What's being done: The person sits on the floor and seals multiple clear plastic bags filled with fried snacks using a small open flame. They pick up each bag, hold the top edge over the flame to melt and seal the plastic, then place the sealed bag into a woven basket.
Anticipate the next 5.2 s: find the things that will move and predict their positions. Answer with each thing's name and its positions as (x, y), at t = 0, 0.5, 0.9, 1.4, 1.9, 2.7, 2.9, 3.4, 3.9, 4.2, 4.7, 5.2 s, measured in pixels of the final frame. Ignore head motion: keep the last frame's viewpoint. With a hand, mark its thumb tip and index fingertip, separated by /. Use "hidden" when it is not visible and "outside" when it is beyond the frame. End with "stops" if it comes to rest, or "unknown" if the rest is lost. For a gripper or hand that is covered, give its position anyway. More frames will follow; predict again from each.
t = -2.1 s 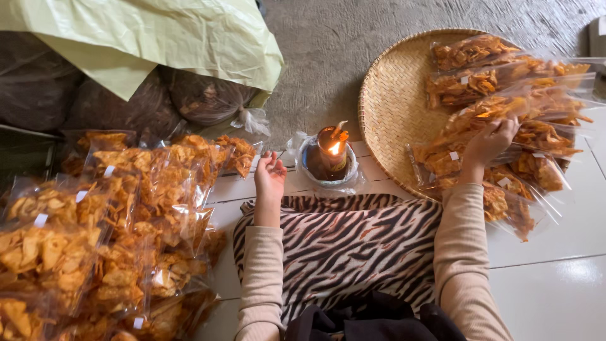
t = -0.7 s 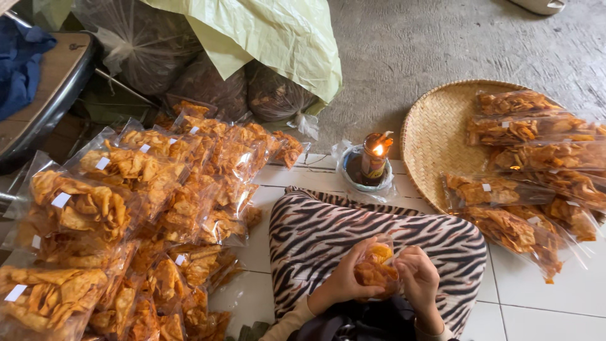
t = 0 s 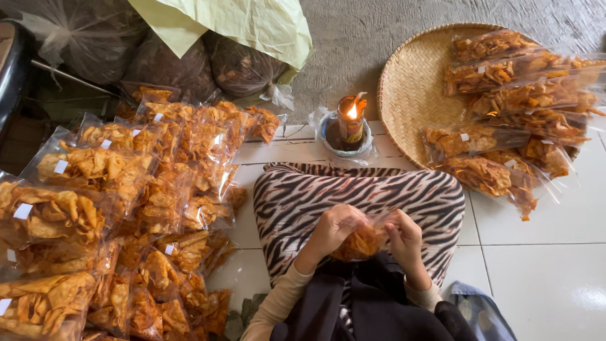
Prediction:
clear plastic bag of fried chips: (360, 241) (359, 237) (355, 233) (351, 238) (346, 238) (342, 241) (342, 239) (346, 234) (354, 184) (349, 181) stops
left hand: (361, 223)/(361, 223) (357, 212)/(363, 214) (337, 199)/(346, 208) (322, 206)/(329, 219) (316, 210)/(320, 205) (326, 219)/(320, 216) (326, 216)/(323, 213) (321, 210)/(320, 208) (347, 137)/(340, 140) (348, 125)/(343, 135) (347, 141)/(344, 144) (342, 135)/(339, 138)
right hand: (386, 222)/(387, 226) (384, 212)/(384, 217) (390, 198)/(383, 209) (383, 203)/(385, 215) (344, 211)/(344, 202) (333, 215)/(335, 212) (333, 212)/(334, 210) (335, 204)/(335, 200) (365, 140)/(364, 141) (364, 135)/(362, 138) (359, 136)/(357, 138) (358, 135)/(358, 139)

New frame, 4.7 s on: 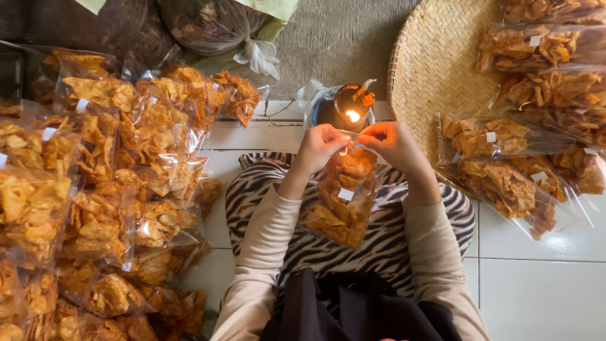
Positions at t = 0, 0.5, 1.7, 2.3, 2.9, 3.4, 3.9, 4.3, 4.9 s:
clear plastic bag of fried chips: (344, 196) (345, 194) (347, 193) (351, 194) (355, 197) (358, 208) (359, 213) stops
left hand: (347, 138)/(342, 141) (341, 135)/(336, 136) (345, 132)/(334, 136) (348, 133)/(337, 137) (352, 134)/(341, 135) (355, 145)/(345, 147) (359, 152)/(349, 152) (357, 152)/(347, 153) (365, 157)/(356, 156)
right hand: (363, 140)/(360, 140) (362, 136)/(361, 140) (367, 134)/(366, 138) (374, 139)/(374, 141) (383, 144)/(383, 144) (384, 161)/(371, 140) (389, 168)/(370, 146) (379, 178)/(365, 147) (380, 175)/(365, 149)

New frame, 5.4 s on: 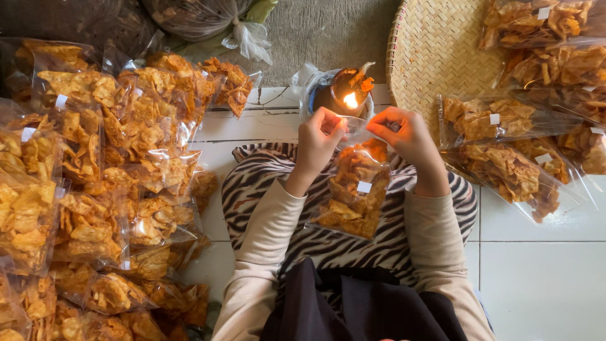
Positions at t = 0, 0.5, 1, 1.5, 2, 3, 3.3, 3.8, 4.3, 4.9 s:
clear plastic bag of fried chips: (355, 187) (356, 182) (356, 183) (356, 184) (356, 186) (358, 198) stops
left hand: (345, 121)/(340, 125) (344, 114)/(335, 118) (346, 115)/(336, 118) (349, 115)/(338, 119) (351, 116)/(343, 120) (353, 132)/(346, 136) (355, 134)/(348, 139) (357, 140)/(349, 143) (359, 140)/(351, 142) (355, 136)/(347, 139)
right hand: (371, 129)/(371, 126) (370, 122)/(371, 119) (372, 124)/(373, 120) (376, 126)/(377, 123) (379, 128)/(380, 126) (381, 151)/(361, 123) (379, 156)/(361, 126) (378, 169)/(358, 128) (380, 173)/(361, 125) (378, 158)/(361, 132)

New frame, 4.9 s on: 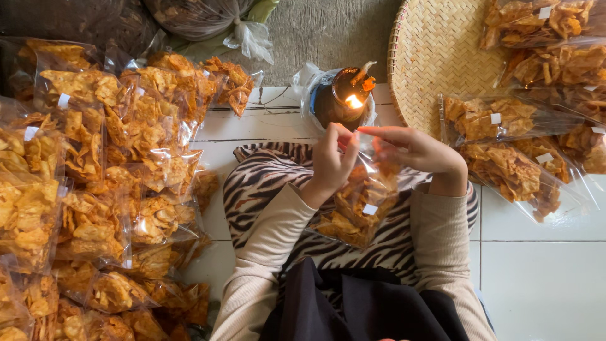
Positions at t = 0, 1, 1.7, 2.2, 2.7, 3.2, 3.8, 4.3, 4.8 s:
clear plastic bag of fried chips: (359, 201) (349, 190) (349, 176) (349, 174) (349, 174) (348, 174) (347, 174) stops
left hand: (358, 134)/(350, 138) (339, 117)/(330, 118) (333, 107)/(331, 115) (334, 104)/(330, 114) (332, 104)/(329, 114) (330, 106)/(327, 114) (326, 107)/(323, 114) (322, 107)/(318, 115) (319, 107)/(315, 115)
right hand: (380, 157)/(364, 131) (364, 133)/(363, 132) (366, 115)/(365, 120) (367, 114)/(366, 118) (364, 112)/(365, 119) (364, 113)/(365, 118) (365, 113)/(368, 119) stops

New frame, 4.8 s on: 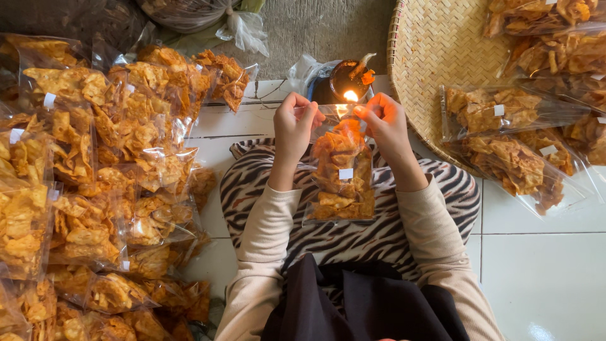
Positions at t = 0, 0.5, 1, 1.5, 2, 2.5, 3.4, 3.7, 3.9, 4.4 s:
clear plastic bag of fried chips: (341, 170) (338, 171) (338, 171) (340, 175) (340, 189) (339, 195) stops
left hand: (315, 102)/(311, 110) (310, 105)/(306, 113) (306, 107)/(302, 114) (314, 108)/(311, 117) (321, 124)/(316, 129) (330, 132)/(327, 135) stops
right hand: (359, 108)/(369, 115) (358, 110)/(368, 119) (360, 110)/(363, 118) (374, 115)/(377, 117) (382, 143)/(366, 125) (369, 158)/(361, 126) (362, 170)/(348, 132) (366, 153)/(357, 130) (382, 129)/(376, 121) (388, 118)/(389, 128)

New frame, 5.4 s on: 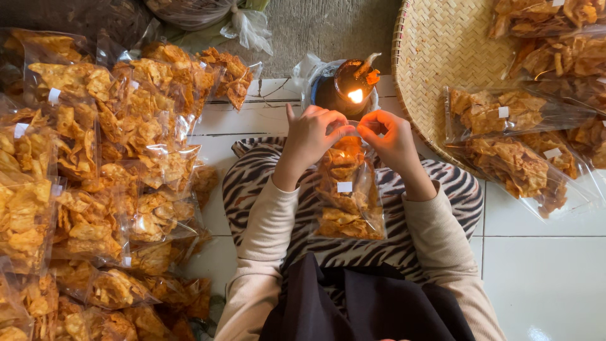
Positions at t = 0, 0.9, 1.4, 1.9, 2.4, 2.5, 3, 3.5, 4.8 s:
clear plastic bag of fried chips: (347, 188) (357, 179) (357, 178) (357, 177) (356, 178) (356, 178) (355, 179) (353, 181) (364, 194)
left hand: (352, 130)/(342, 126) (343, 114)/(336, 119) (342, 112)/(333, 117) (340, 113)/(331, 119) (338, 115)/(330, 120) (337, 116)/(330, 120) (335, 118)/(326, 120) (333, 119)/(324, 122) (357, 136)/(351, 134)
right hand: (362, 130)/(363, 126) (360, 113)/(366, 117) (361, 110)/(369, 116) (360, 110)/(369, 115) (360, 111)/(369, 116) (361, 110)/(368, 116) (360, 111)/(368, 117) (358, 110)/(366, 118) (413, 109)/(407, 99)

